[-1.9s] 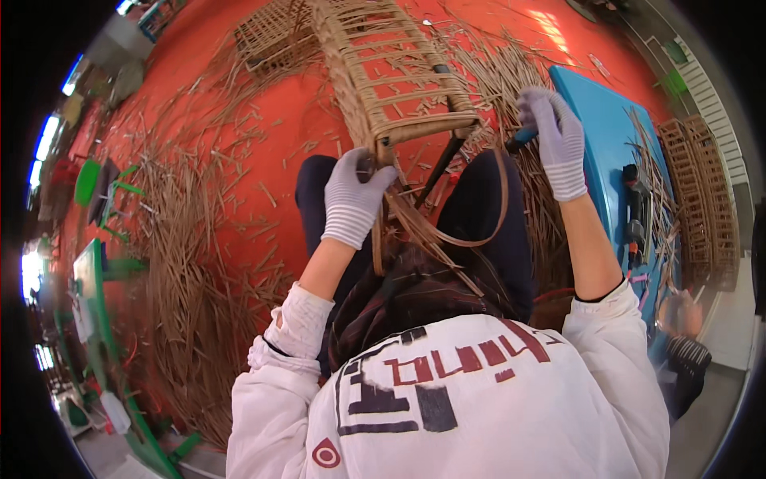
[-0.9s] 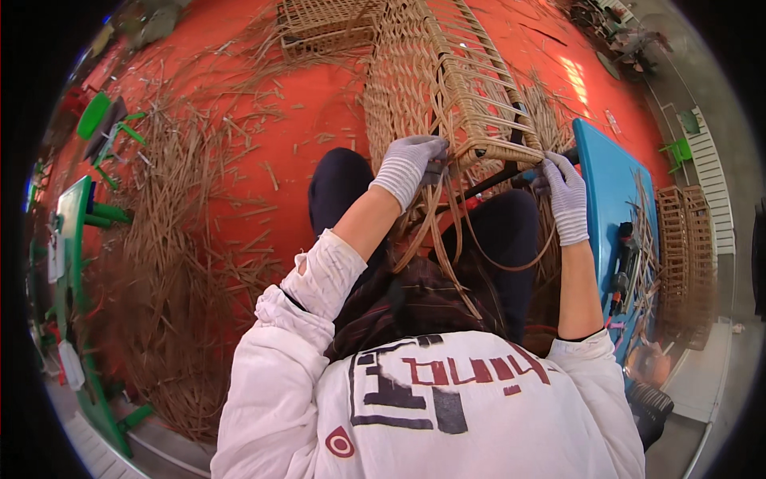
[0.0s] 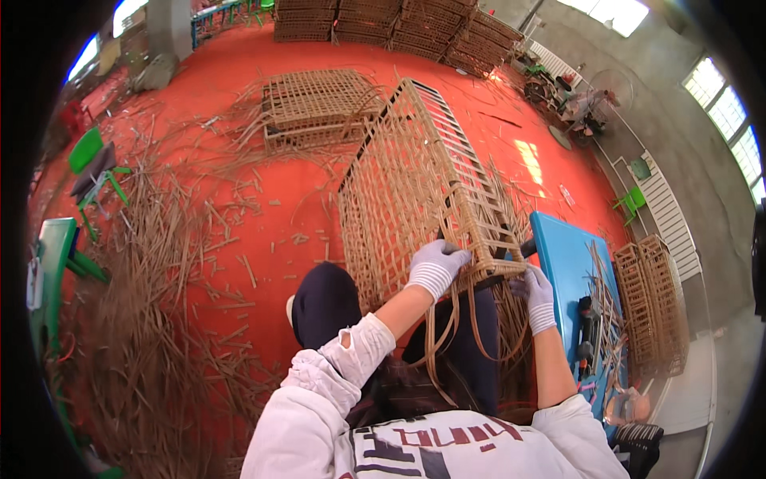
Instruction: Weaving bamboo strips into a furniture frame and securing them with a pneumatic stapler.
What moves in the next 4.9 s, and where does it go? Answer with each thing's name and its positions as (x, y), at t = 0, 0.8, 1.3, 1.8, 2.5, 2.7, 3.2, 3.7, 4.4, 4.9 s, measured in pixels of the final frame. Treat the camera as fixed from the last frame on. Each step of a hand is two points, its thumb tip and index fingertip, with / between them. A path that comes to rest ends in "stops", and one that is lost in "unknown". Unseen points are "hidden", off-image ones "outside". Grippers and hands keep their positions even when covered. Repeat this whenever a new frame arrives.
woven wicker furniture frame: (419, 192) (424, 191) (402, 195) (390, 180) (410, 197) (422, 213) (441, 217) (406, 214) (330, 220) (327, 232)
left hand: (467, 256)/(455, 256) (416, 240)/(416, 242) (374, 208)/(374, 214) (409, 192)/(389, 191) (457, 298)/(460, 274) (420, 324)/(424, 332) (391, 290)/(408, 299) (329, 216)/(331, 227) (222, 196)/(217, 204) (247, 296)/(248, 299)
right hand: (527, 270)/(520, 265) (501, 272)/(493, 264) (489, 259)/(478, 260) (481, 245)/(473, 241) (480, 212)/(474, 218) (497, 214)/(490, 214) (509, 220)/(504, 219) (453, 259)/(448, 261) (308, 280)/(304, 284) (429, 246)/(429, 251)

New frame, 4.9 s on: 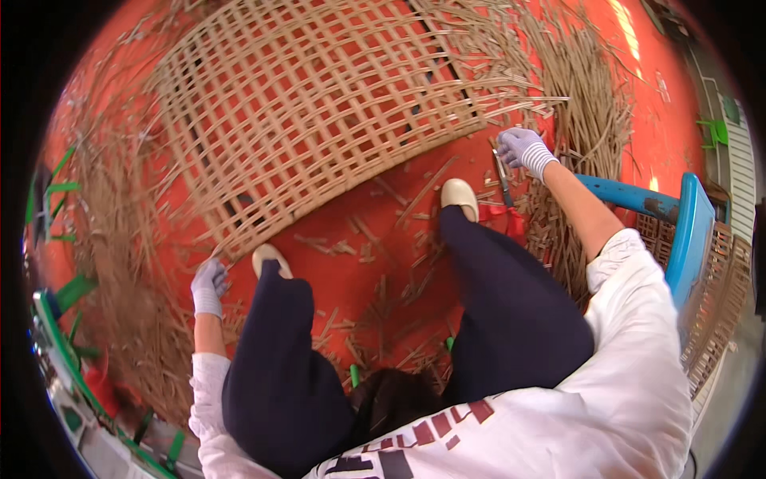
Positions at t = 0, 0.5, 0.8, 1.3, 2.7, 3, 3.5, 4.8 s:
woven wicker furniture frame: (311, 108) (312, 134) (313, 137) (320, 124) (312, 138) (311, 143) (319, 142) (318, 151)
left hand: (212, 260)/(216, 261) (228, 249)/(240, 248) (227, 254)/(236, 251) (228, 254)/(227, 254) (284, 234)/(276, 219) (309, 218)/(306, 193) (345, 188)/(334, 182) (336, 196)/(334, 184)
right hand: (495, 138)/(494, 144) (536, 128)/(537, 126) (581, 139)/(578, 141) (507, 107)/(496, 115) (399, 169)/(386, 156) (373, 179)/(367, 163) (365, 166)/(368, 162) (364, 183)/(351, 167)

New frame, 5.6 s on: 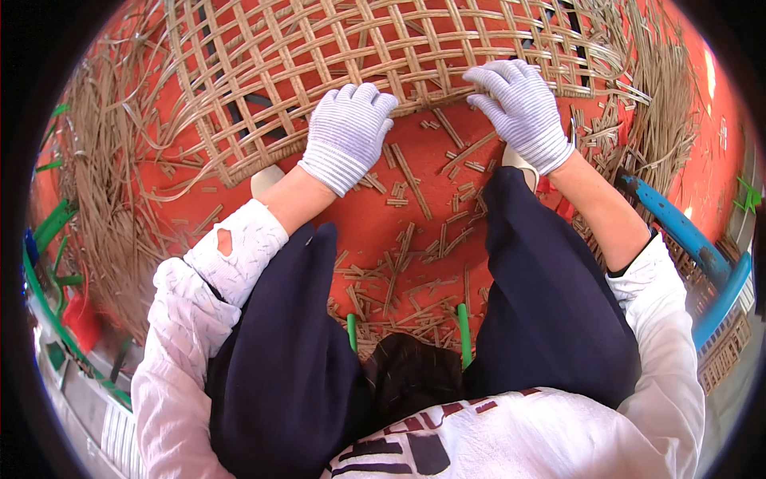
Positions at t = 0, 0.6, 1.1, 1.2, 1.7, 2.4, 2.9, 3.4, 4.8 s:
woven wicker furniture frame: (365, 50) outside outside outside (385, 15) (348, 52) (317, 57) (303, 56) (270, 51)
left hand: (390, 121)/(393, 104) (387, 120)/(390, 105) (385, 121)/(386, 106) (385, 121)/(386, 106) (380, 125)/(382, 109) (295, 156)/(290, 134) (253, 174)/(237, 157) (248, 180)/(228, 157) (260, 173)/(246, 160)
right hand: (473, 94)/(470, 76) (503, 105)/(497, 86) (548, 106)/(546, 86) (552, 101)/(554, 84) (548, 98)/(552, 80) (363, 131)/(352, 111) (341, 141)/(331, 126) (256, 174)/(240, 158) (245, 179)/(239, 170)

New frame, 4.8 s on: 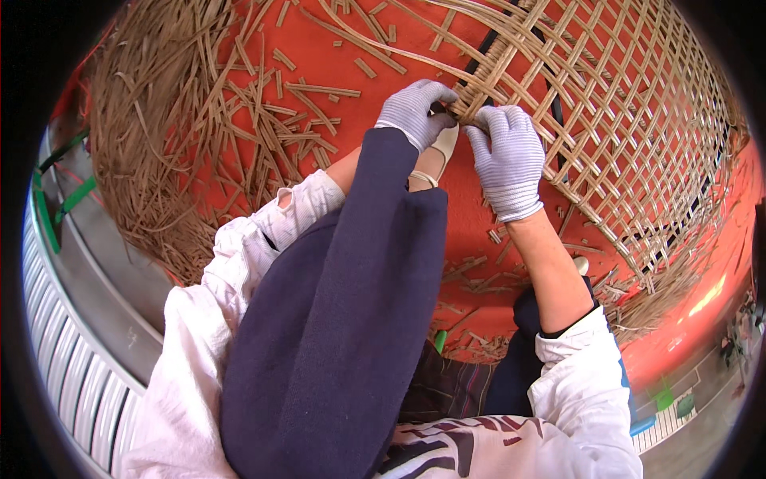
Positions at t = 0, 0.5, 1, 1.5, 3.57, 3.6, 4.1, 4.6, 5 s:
woven wicker furniture frame: (610, 114) (610, 113) (617, 96) (617, 107) (674, 193) (676, 198) (679, 183) stops
left hand: (452, 121)/(452, 98) (448, 115)/(447, 94) (443, 119)/(451, 97) (454, 117)/(452, 102) (619, 249)/(632, 245) (623, 252)/(637, 248) (628, 261)/(641, 260) (623, 263)/(638, 269) (624, 266)/(637, 272)
right hand: (472, 126)/(481, 117) (470, 123)/(484, 124) (486, 127)/(493, 124) (495, 126)/(498, 120) (647, 271)/(645, 264) (647, 271)/(647, 265) (648, 259)/(646, 255) (644, 258)/(641, 260) (646, 256)/(643, 253)

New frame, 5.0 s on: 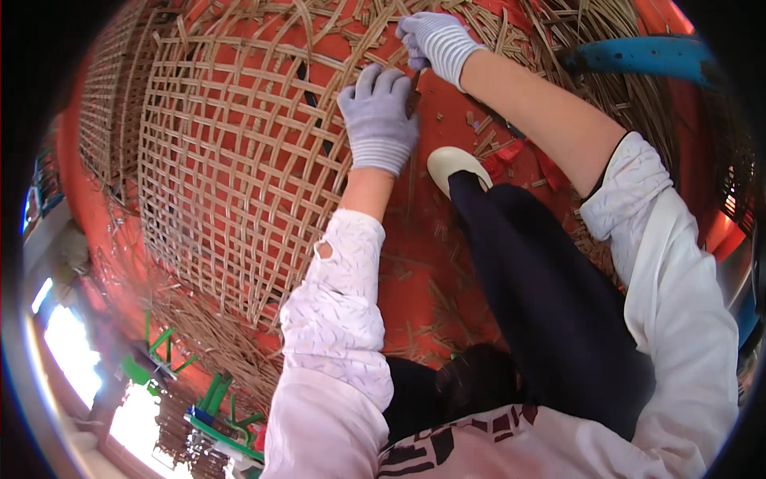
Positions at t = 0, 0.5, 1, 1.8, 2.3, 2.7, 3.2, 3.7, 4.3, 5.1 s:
woven wicker furniture frame: (233, 162) (235, 159) (276, 196) (263, 257) (275, 248) (276, 251) (277, 250) (253, 274) (234, 300) (199, 477)
left hand: (412, 104)/(410, 77) (417, 115)/(410, 80) (265, 314)/(257, 311) (315, 313)/(304, 305) (321, 303)/(315, 293) (320, 299)/(314, 291) (322, 297)/(316, 288) (293, 335)/(288, 332) (292, 338)/(280, 323) (194, 473)/(190, 463)
right hand: (405, 27)/(403, 35) (411, 47)/(412, 55) (454, 73)/(443, 66) (336, 271)/(318, 276) (336, 265)/(320, 268) (328, 274)/(314, 273) (330, 276)/(318, 275) (321, 303)/(304, 303) (292, 320)/(279, 319) outside

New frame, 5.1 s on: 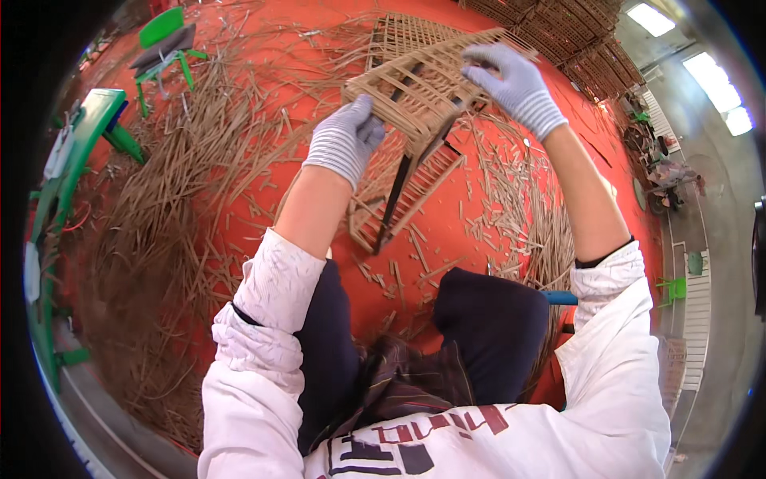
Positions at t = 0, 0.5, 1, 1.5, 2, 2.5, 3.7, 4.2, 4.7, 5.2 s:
woven wicker furniture frame: (419, 126) (420, 132) (443, 146) (486, 152) (501, 162) (519, 177) (513, 180) (515, 177) (494, 179) (493, 170)
left hand: (362, 95)/(369, 99) (337, 98)/(349, 101) (380, 124)/(382, 116) (399, 134)/(421, 142) (413, 145)/(428, 156) (482, 206)/(473, 201) (443, 197)/(447, 184) (466, 160)/(465, 144) (477, 254)/(488, 236) (499, 223)/(494, 216)
right hand: (469, 71)/(469, 54) (421, 108)/(404, 89) (465, 128)/(446, 111) (511, 180)/(498, 159) (518, 195)/(510, 173) (514, 192)/(503, 170) (515, 197)/(505, 174) (526, 205)/(515, 183) (525, 201)/(517, 180) (529, 199)/(520, 179)

